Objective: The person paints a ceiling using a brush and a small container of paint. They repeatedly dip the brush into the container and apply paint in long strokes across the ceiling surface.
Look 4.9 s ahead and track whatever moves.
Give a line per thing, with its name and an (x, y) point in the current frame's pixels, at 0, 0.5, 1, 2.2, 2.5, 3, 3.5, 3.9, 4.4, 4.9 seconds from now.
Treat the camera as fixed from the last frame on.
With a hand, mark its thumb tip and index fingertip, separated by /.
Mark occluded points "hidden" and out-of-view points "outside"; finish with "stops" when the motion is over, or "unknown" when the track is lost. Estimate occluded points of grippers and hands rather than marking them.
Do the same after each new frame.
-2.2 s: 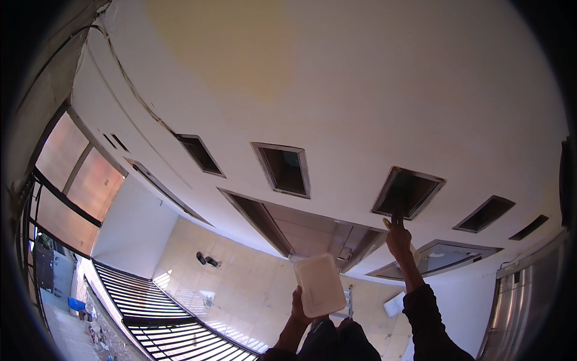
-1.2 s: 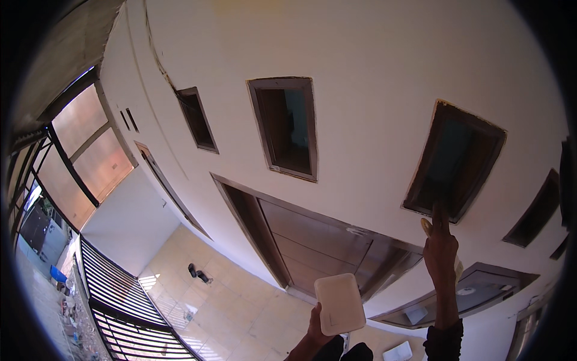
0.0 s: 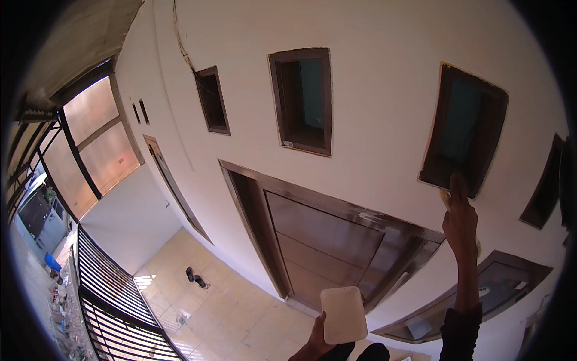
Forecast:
rectangular plastic paint container: (343, 315) (323, 330) (310, 341) (301, 352) (298, 354) (297, 353) (305, 351) (306, 351) (307, 355) (319, 342)
paintbrush with yellow handle: (459, 219) (460, 219) (457, 210) (456, 205) (456, 204) (454, 201) (449, 279) (438, 324) outside (383, 345)
left hand: (318, 313)/(341, 308) (296, 329)/(320, 323) (285, 341)/(308, 331) (278, 350)/(299, 343) (275, 352)/(296, 346) (275, 353)/(293, 345) (287, 350)/(305, 343) (283, 350)/(302, 343) (285, 353)/(307, 345) (292, 341)/(325, 325)
right hand: (453, 212)/(455, 175) (454, 206)/(455, 175) (448, 197)/(450, 170) (446, 192)/(447, 165) (449, 193)/(450, 166) (452, 197)/(448, 170) (407, 331)/(413, 327) outside outside (386, 348)/(390, 337)

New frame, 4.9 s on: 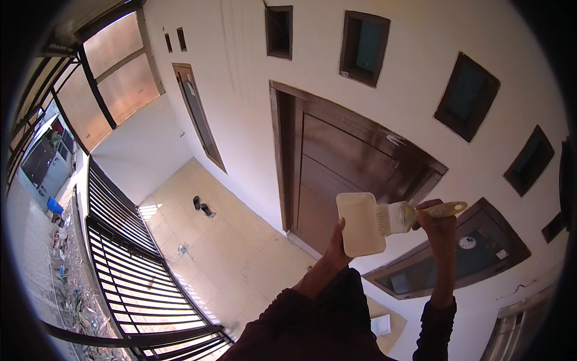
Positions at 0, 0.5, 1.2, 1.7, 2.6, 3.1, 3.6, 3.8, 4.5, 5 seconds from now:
rectangular plastic paint container: (361, 224) (361, 194) (368, 155) (354, 166) (343, 176) (346, 181) (340, 187) (335, 185) (330, 186) (322, 186)
paintbrush with yellow handle: (417, 215) (377, 169) (417, 152) (420, 19) (390, 2) (425, 8) outside outside outside (360, 1)
left hand: (342, 218)/(365, 211) (340, 184)/(362, 182) (345, 146)/(365, 147) (331, 162)/(349, 161) (320, 174)/(338, 170) (324, 178)/(342, 176) (319, 187)/(334, 183) (313, 186)/(329, 182) (309, 187)/(326, 183) (300, 183)/(315, 179)
right hand: (420, 215)/(421, 210) (372, 171)/(377, 170) (428, 148)/(417, 145) (416, 22)/(416, 14) (388, 7)/outside (415, 6)/(415, 2) outside outside outside (354, 1)/outside

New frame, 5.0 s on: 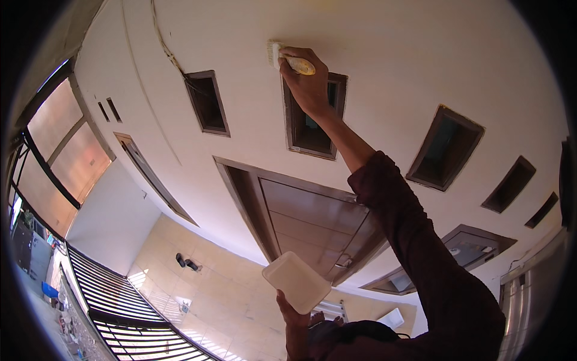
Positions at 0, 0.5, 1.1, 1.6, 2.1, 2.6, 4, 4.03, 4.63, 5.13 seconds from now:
rectangular plastic paint container: (297, 282) (300, 278) (298, 280) (299, 280) (299, 281) (304, 281) (289, 286) stops
paintbrush with yellow handle: (289, 60) (358, 90) (328, 77) (317, 76) (346, 81) (350, 76) (264, 46) (272, 46) (280, 43) (313, 43)
left hand: (277, 290)/(288, 275) (278, 285)/(292, 271) (276, 287)/(289, 273) (279, 287)/(291, 272) (277, 287)/(291, 272) (281, 287)/(295, 273) (269, 295)/(281, 278) stops
right hand: (281, 62)/(282, 53) (344, 86)/(345, 73) (317, 74)/(315, 66) (306, 75)/(305, 66) (340, 83)/(340, 72) (342, 79)/(340, 68) (258, 52)/(254, 46) (266, 50)/(263, 45) (274, 46)/(271, 39) (308, 45)/(306, 39)

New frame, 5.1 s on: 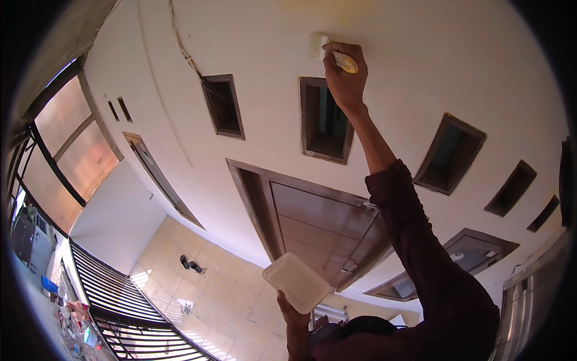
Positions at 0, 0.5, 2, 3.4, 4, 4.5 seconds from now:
rectangular plastic paint container: (297, 282) (297, 282) (320, 275) (390, 241) (372, 251) (365, 256)
paintbrush with yellow handle: (333, 53) (377, 86) (415, 87) (430, 225) (485, 118) (487, 137)
left hand: (276, 291)/(288, 275) (277, 290)/(288, 276) (300, 281)/(311, 265) (366, 233)/(389, 224) (350, 249)/(366, 240) (343, 254)/(359, 247)
right hand: (328, 55)/(326, 48) (369, 88)/(370, 78) (407, 88)/(406, 79) (440, 218)/(432, 216) (482, 116)/(485, 106) (482, 132)/(484, 123)

